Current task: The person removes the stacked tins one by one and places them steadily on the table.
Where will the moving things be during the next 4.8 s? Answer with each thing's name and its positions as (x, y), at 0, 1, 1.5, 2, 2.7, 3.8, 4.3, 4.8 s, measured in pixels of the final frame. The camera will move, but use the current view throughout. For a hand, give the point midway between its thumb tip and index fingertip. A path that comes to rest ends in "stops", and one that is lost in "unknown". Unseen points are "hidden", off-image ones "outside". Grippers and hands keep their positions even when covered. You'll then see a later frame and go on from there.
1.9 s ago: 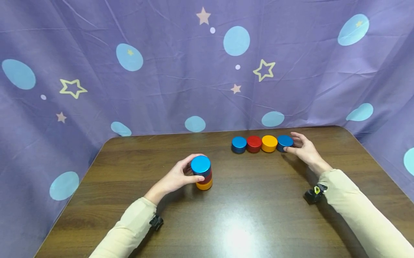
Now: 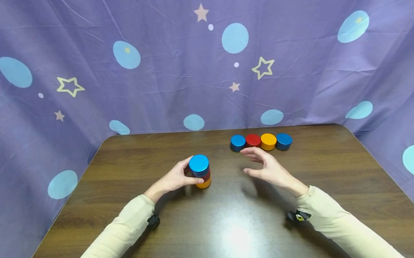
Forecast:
blue round tin: (200, 166) (200, 166) (199, 165) (201, 165) (220, 157) (256, 156) (272, 156) (291, 153)
right hand: (238, 161) (204, 162) (197, 165) (198, 163) (216, 156) (252, 154) (269, 154) (289, 151)

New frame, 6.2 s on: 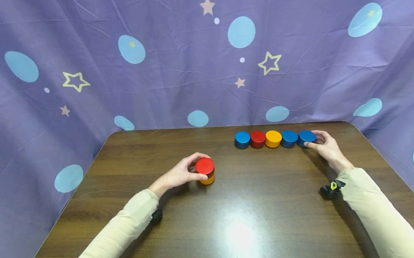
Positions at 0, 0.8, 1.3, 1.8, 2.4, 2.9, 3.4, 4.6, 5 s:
right hand: (302, 137) (301, 136) (308, 133) (298, 137) (279, 149) (270, 156) (259, 161) (213, 167) (203, 165)

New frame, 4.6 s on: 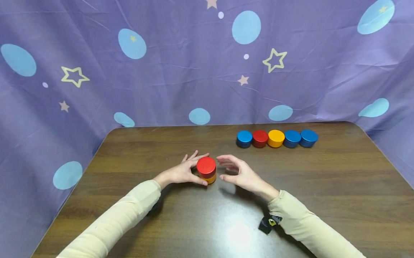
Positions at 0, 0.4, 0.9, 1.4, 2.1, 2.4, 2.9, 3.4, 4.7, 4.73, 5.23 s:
red round tin: (206, 167) (206, 167) (218, 159) (244, 154) (270, 156) (283, 155) (300, 152) (314, 151) (329, 145) (328, 144) (325, 139)
right hand: (214, 167) (204, 165) (216, 159) (242, 153) (267, 155) (280, 155) (297, 152) (313, 151) (325, 143) (325, 143) (323, 139)

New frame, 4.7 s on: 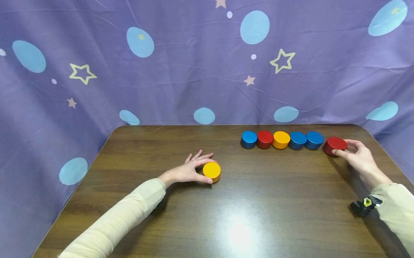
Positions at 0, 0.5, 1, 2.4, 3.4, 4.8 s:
orange round tin: (212, 172) (212, 172) (212, 172) (210, 166) (213, 153) (232, 141)
right hand: (332, 145) (329, 141) (329, 140) (334, 144) (304, 159) unknown

